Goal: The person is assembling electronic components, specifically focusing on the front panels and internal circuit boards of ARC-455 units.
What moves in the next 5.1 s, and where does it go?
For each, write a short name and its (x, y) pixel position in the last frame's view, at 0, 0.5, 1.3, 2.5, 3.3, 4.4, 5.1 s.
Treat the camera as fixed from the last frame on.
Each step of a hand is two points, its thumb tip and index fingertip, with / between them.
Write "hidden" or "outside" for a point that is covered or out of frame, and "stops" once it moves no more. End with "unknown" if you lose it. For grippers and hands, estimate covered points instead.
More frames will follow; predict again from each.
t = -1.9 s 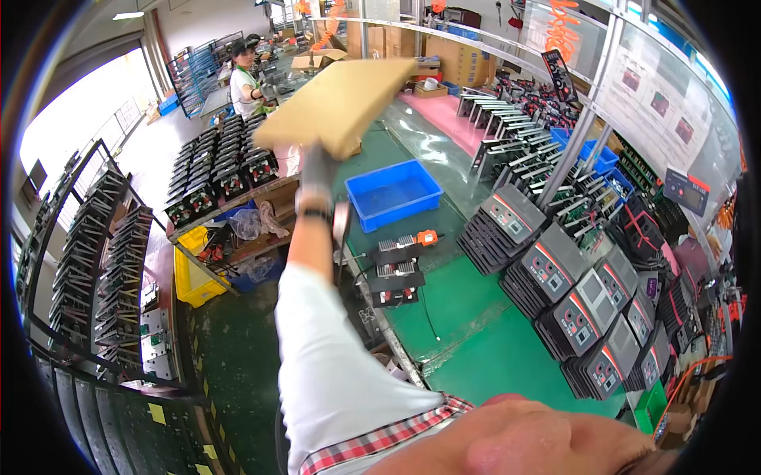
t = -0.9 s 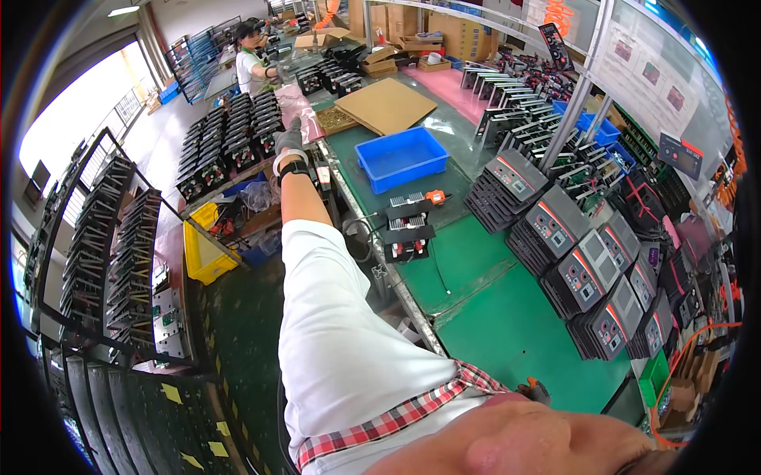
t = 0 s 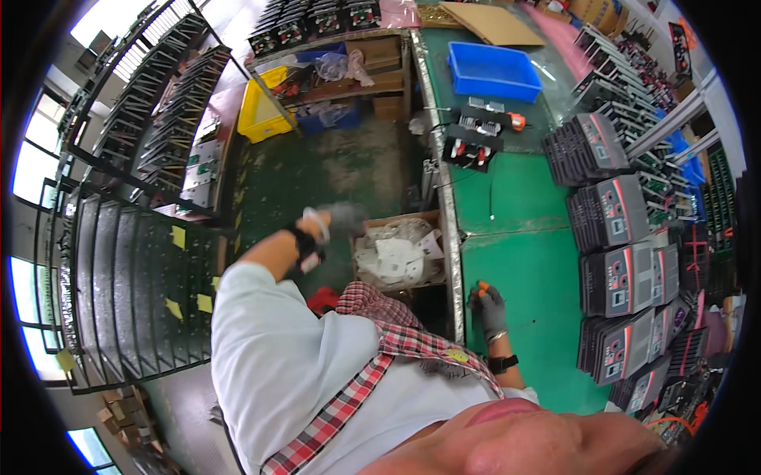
left hand: (361, 230)/(362, 225) (387, 291)/(392, 279) outside outside outside outside outside
right hand: (482, 292)/(480, 285) (494, 337)/(492, 327) outside outside outside outside outside

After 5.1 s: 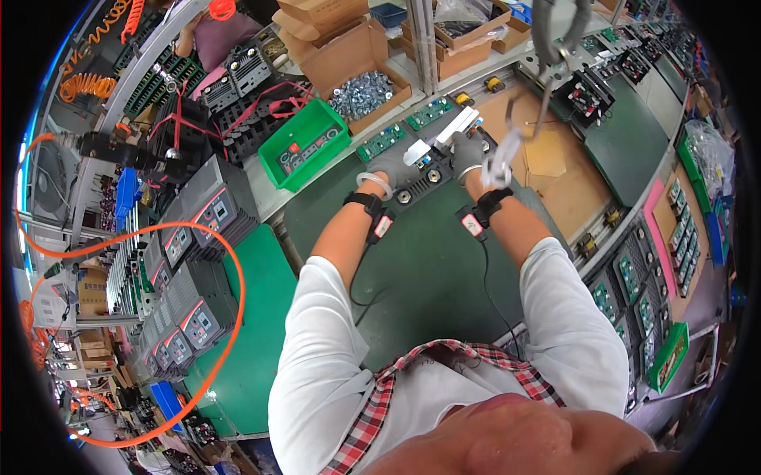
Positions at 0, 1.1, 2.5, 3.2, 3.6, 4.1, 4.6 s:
small circuit board on metal bracket: (417, 152) (387, 214) hidden hidden hidden hidden hidden
small circuit board on metal bracket: (458, 126) (435, 198) hidden hidden hidden hidden hidden
left hand: (416, 174)/(407, 153) (349, 373)/(338, 357) (348, 471)/(348, 467) outside outside outside (187, 462)/(186, 456)
right hand: (454, 133)/(464, 126) (363, 247)/(353, 247) (262, 422)/(261, 423) outside outside (213, 474)/(213, 473) (154, 417)/(153, 411)

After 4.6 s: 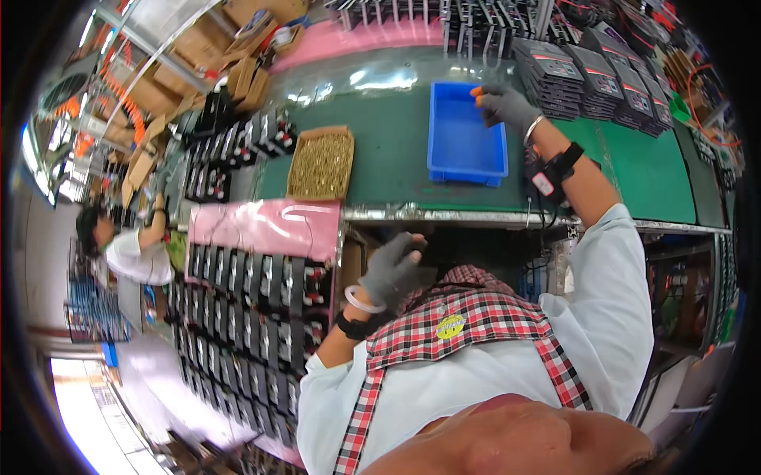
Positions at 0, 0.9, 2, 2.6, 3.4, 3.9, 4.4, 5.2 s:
blue plastic bin: (466, 133) (466, 133) (466, 133) (466, 133) (466, 133) (466, 133) (424, 122) (429, 121)
metal chassis plate with green circuit board: hidden (453, 32) (449, 39) (457, 32) (339, 22) (323, 6) outside (681, 286)
left hand: (417, 253)/(417, 239) (391, 187)/(391, 189) (395, 194)/(395, 197) (383, 170)/(382, 173) (358, 187)/(361, 184) (388, 179)/(380, 171) (372, 125)/(366, 117) (438, 108)/(432, 98)
right hand: (478, 100)/(473, 96) (450, 23)/(462, 12) (452, 24)/(460, 15) (454, 15)/(454, 8) (349, 19)/(359, 11) (334, 3)/outside outside (681, 340)/(680, 323)

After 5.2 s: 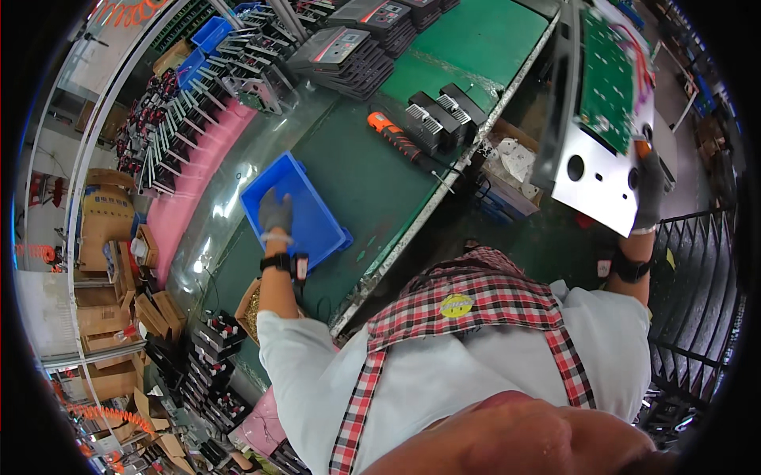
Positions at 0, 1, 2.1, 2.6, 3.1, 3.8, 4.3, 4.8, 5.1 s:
metal chassis plate with green circuit board: (601, 113) (652, 186) (658, 177) (688, 177) (699, 185) (658, 81) outside outside outside
black finned heatsink assembly: (459, 114) (453, 114) (481, 61) (556, 42) (579, 55) (531, 24) (501, 11) (489, 21) (487, 27)
black finned heatsink assembly: (430, 123) (417, 135) (448, 86) (544, 71) (570, 78) (528, 44) (514, 30) (513, 40) (515, 46)
left hand: (289, 194)/(276, 190) (434, 97)/(420, 99) (457, 50)/(445, 51) (526, 22)/(511, 27) (560, 33)/(547, 37) (517, 14)/(509, 18) (488, 7)/(485, 15) (478, 15)/(479, 26) (476, 19)/(477, 30)
right hand: (641, 151)/(626, 137) (664, 226)/(661, 218) (666, 215)/(665, 207) (690, 204)/(689, 196) (704, 209)/(701, 204) (668, 101)/(665, 100) outside outside outside

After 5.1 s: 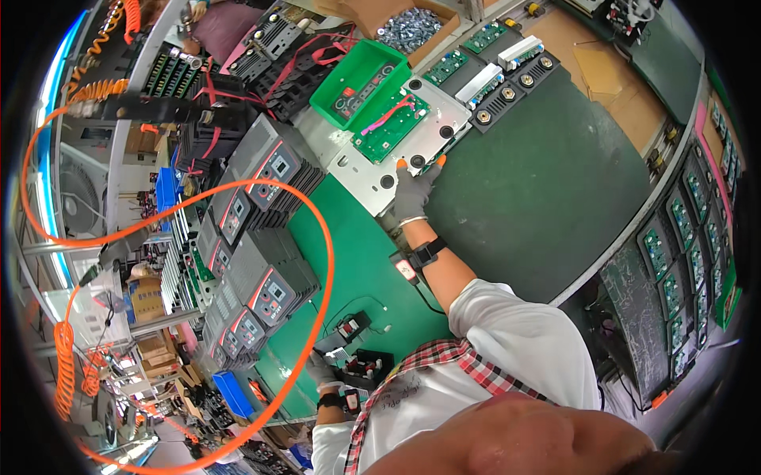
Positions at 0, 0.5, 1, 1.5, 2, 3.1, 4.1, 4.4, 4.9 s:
black finned heatsink assembly: (345, 331) (345, 334) (346, 331) (342, 327) (345, 322) (509, 205) (496, 185) (517, 200) (457, 162)
black finned heatsink assembly: (367, 368) (367, 370) (368, 366) (365, 361) (364, 365) (419, 272) (422, 205) (423, 201) (413, 198)
left hand: (308, 351)/(318, 350) (307, 351)/(322, 353) (314, 347)/(326, 349) (318, 349)/(320, 351) (341, 370)/(335, 364) (397, 268)/(401, 273) (413, 219)/(416, 225) (426, 224)/(435, 219) (417, 216)/(424, 213)
right hand: (399, 165)/(437, 163) (392, 159)/(436, 160) (393, 158)/(438, 150) (397, 199)/(400, 188) (347, 319)/(348, 304) (544, 204)/(531, 193) (500, 144)/(496, 143) (545, 196)/(537, 193) (477, 176)/(470, 175)

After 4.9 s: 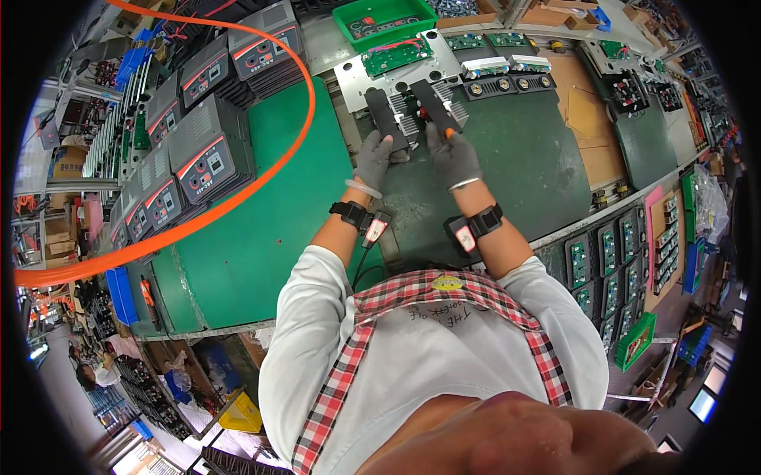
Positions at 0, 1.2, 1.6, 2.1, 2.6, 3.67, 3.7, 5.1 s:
black finned heatsink assembly: (435, 110) (435, 109) (449, 118) (430, 113) (415, 117) stops
dark green conveyor pallet board: (482, 172) (482, 172) (482, 172) (482, 172) (482, 172) (482, 172) (481, 171) (549, 151)
left hand: (385, 137)/(391, 137) (384, 143)/(384, 143) (437, 180)/(421, 154) (445, 181)/(444, 189) (403, 211)/(385, 202) (387, 218)/(388, 219) (387, 217)/(388, 218) (410, 222)/(414, 217)
right hand: (447, 130)/(440, 126) (444, 131)/(431, 132) (483, 133)/(478, 147) (445, 127)/(437, 132) (431, 148)/(421, 160) (429, 241)/(431, 234) (428, 243)/(431, 235) (484, 192)/(490, 184)

